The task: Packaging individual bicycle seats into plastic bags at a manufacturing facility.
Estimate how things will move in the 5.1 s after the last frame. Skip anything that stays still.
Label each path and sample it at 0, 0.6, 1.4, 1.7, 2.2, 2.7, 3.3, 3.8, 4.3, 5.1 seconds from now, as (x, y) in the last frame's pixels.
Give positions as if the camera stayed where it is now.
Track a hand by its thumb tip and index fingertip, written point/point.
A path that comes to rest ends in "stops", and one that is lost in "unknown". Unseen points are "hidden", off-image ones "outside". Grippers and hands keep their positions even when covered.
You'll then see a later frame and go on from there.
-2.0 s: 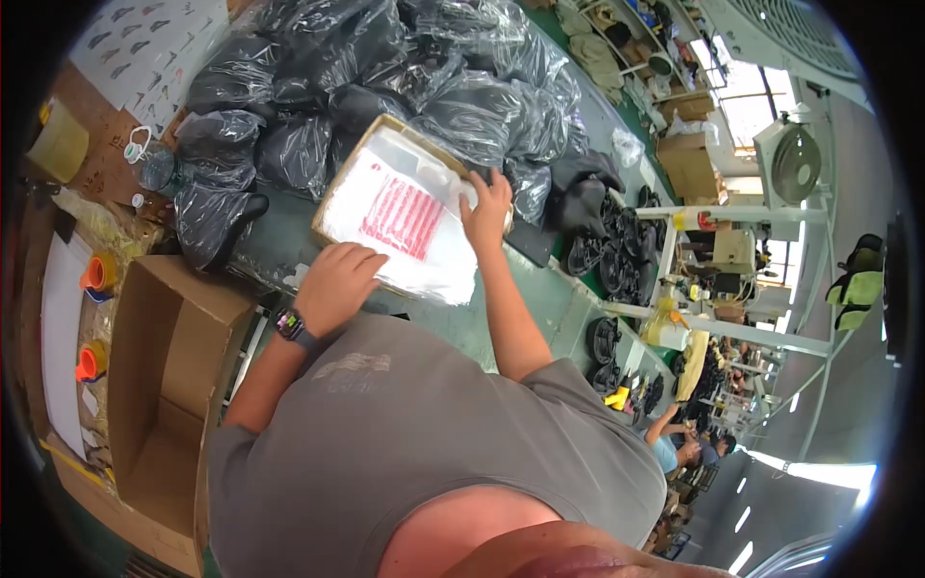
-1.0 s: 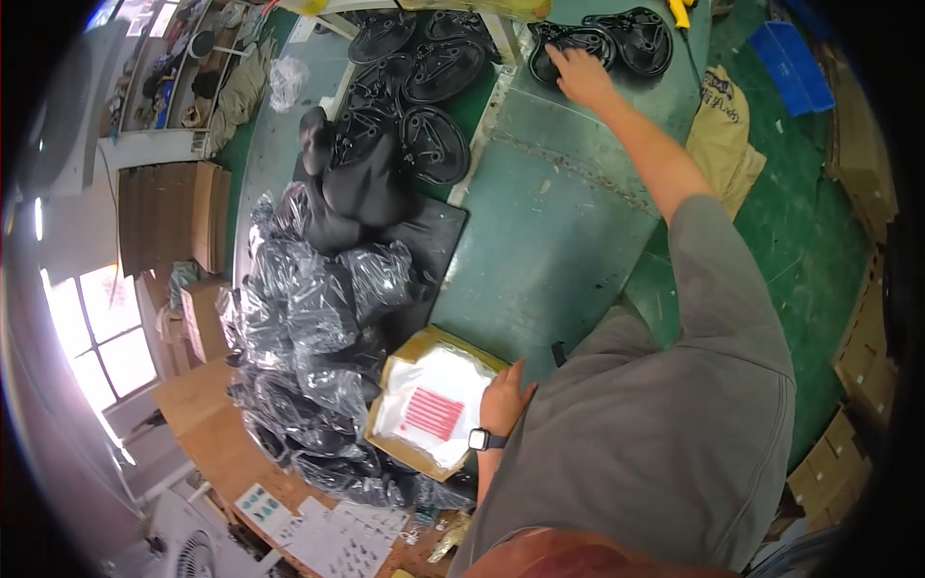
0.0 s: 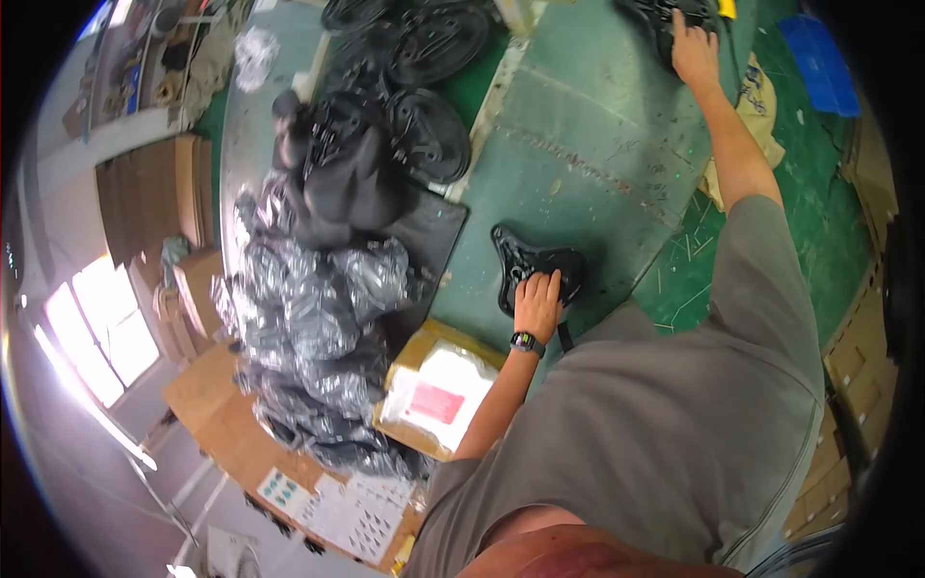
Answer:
black bicycle seat: (535, 269) (512, 345) (521, 342) stops
black bicycle seat: (669, 22) (559, 267) (604, 279) (612, 302) (429, 425) (435, 448) (476, 446) (504, 440) (465, 425) hidden
clear plastic bag: hidden hidden (442, 383) (440, 381) (437, 439) (446, 469) (471, 506) (504, 470) (460, 472) hidden
left hand: (556, 301)/(556, 270) (554, 370)/(540, 355) (459, 345)/(461, 345) (446, 366)/(451, 356) (466, 430)/(472, 425) (440, 474)/(443, 467) (495, 507)/(487, 509) (520, 500)/(513, 505) (515, 525)/(505, 534) (484, 447)/(480, 447)
right hand: (670, 41)/(665, 7) (535, 254)/(536, 223) (623, 297)/(640, 273) (626, 309)/(626, 315) (463, 426)/(462, 427) (482, 463)/(460, 445) (535, 445)/(504, 440) (554, 448)/(537, 431) (505, 428)/(487, 414) (497, 263)/(509, 236)

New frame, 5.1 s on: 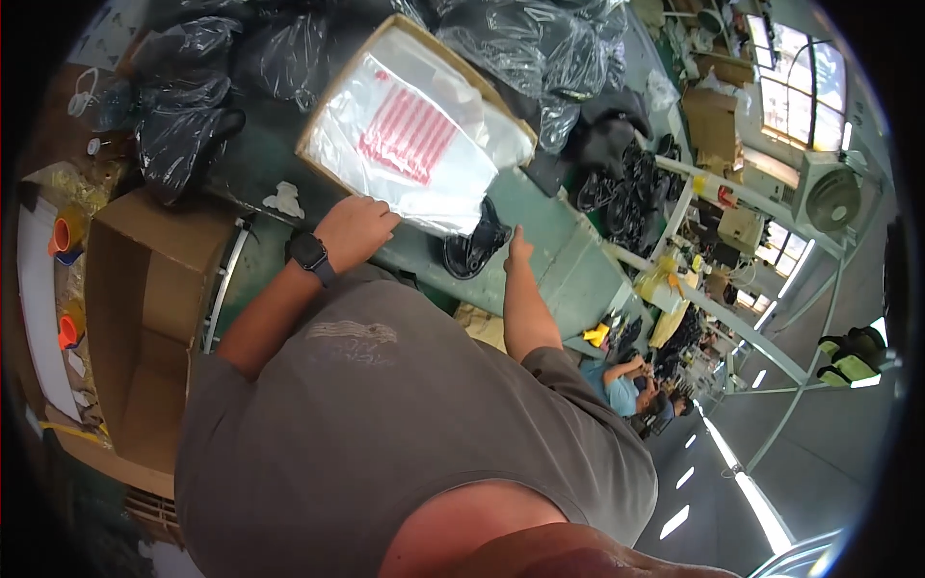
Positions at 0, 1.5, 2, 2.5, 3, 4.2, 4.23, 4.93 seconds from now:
black bicycle seat: (474, 243) (502, 239) (531, 269) (547, 281) (458, 237) hidden hidden hidden
clear plastic bag: (409, 142) (435, 156) (480, 275) (462, 299) (555, 357) hidden hidden hidden
left hand: (389, 236)/(387, 228) (418, 153)/(419, 154) (469, 284)/(464, 280) (451, 250)/(457, 251) (539, 331)/(566, 324) (404, 278)/(390, 264) (402, 281)/(393, 263) (428, 285)/(442, 255)
right hand: (521, 219)/(535, 230) (478, 271)/(499, 254) (516, 312)/(500, 301) (522, 331)/(517, 303) (462, 298)/(487, 268) unknown

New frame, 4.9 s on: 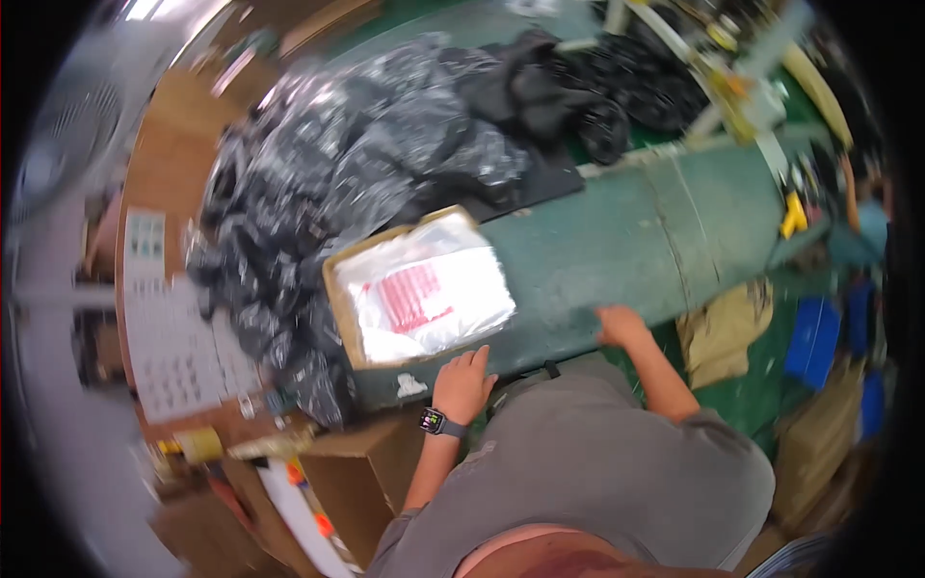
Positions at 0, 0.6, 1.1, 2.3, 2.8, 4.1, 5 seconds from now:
black bicycle seat: (604, 133) (618, 124) (602, 215) (546, 304) (551, 308) (565, 288) (565, 288)
black bicycle seat: (538, 94) (538, 94) (538, 94) (630, 259) (630, 273) stops
black bicycle seat: hidden (665, 99) (665, 99) (665, 99) (640, 103) (589, 173) (585, 168)
black bicycle seat: hidden hidden hidden (683, 108) (683, 108) (657, 111) (646, 180)
black bicycle seat: hidden hidden hidden (585, 70) (585, 70) (585, 70) (540, 68)
left hand: (494, 378)/(486, 349) (517, 371)/(509, 345) (550, 341)/(546, 317) (555, 326)/(543, 301) (553, 327)/(539, 307) (559, 203)/(552, 186) (557, 206)/(552, 191)
right hand: (597, 334)/(599, 313) (597, 137)/(597, 126) (584, 237)/(590, 204) (635, 309)/(652, 287) (612, 121)/(620, 98) (643, 142)/(675, 141) (520, 88)/(521, 62)

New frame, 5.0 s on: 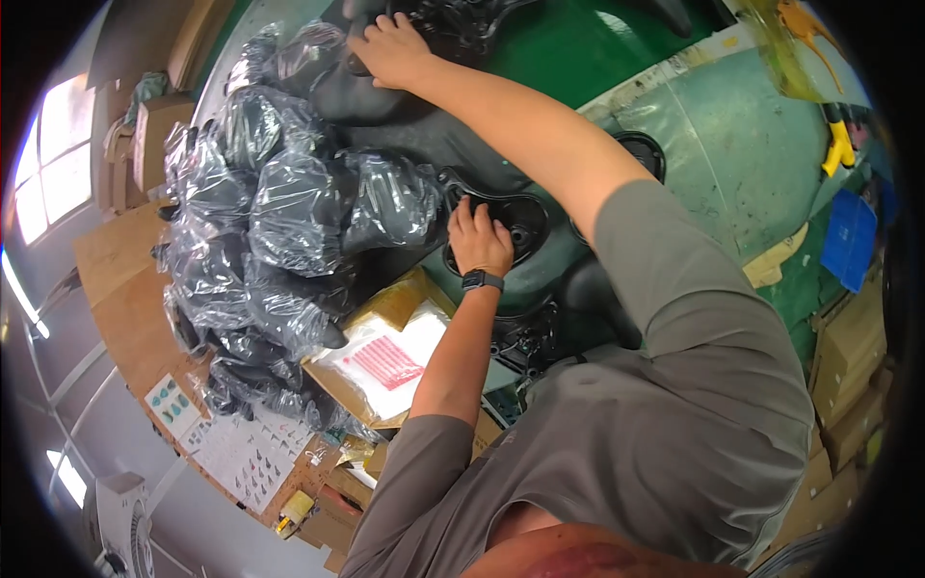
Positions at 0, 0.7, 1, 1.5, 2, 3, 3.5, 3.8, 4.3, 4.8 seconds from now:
black bicycle seat: (383, 43) (741, 155) (750, 177) (771, 182) stops
black bicycle seat: hidden hidden (629, 19) outside (706, 155) (697, 195) stops
black bicycle seat: (462, 17) (462, 17) (462, 17) (462, 17) (462, 17) (468, 38) (575, 284) (556, 319) stops
right hand: (379, 75)/(358, 40) (757, 211)/(763, 215) (729, 226)/(750, 224) (604, 27)/(652, 10) (695, 208)/(725, 190) (465, 72)/(512, 47) (642, 310)/(628, 244) (632, 308)/(580, 282) outside (616, 2)/outside

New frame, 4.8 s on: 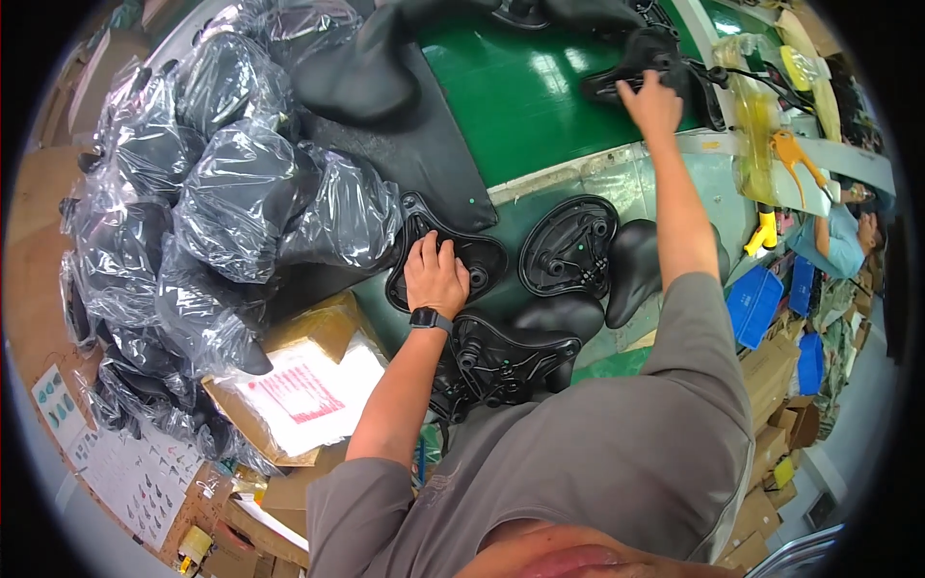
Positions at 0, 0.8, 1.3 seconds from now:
black bicycle seat: (448, 263) (432, 208) (432, 208)
black bicycle seat: (642, 69) (529, 399) (452, 520)
left hand: (459, 260)/(451, 239) (406, 321)/(459, 300) (437, 518)/(388, 513)
right hand: (625, 84)/(651, 79) (576, 352)/(549, 357) (515, 437)/(471, 440)

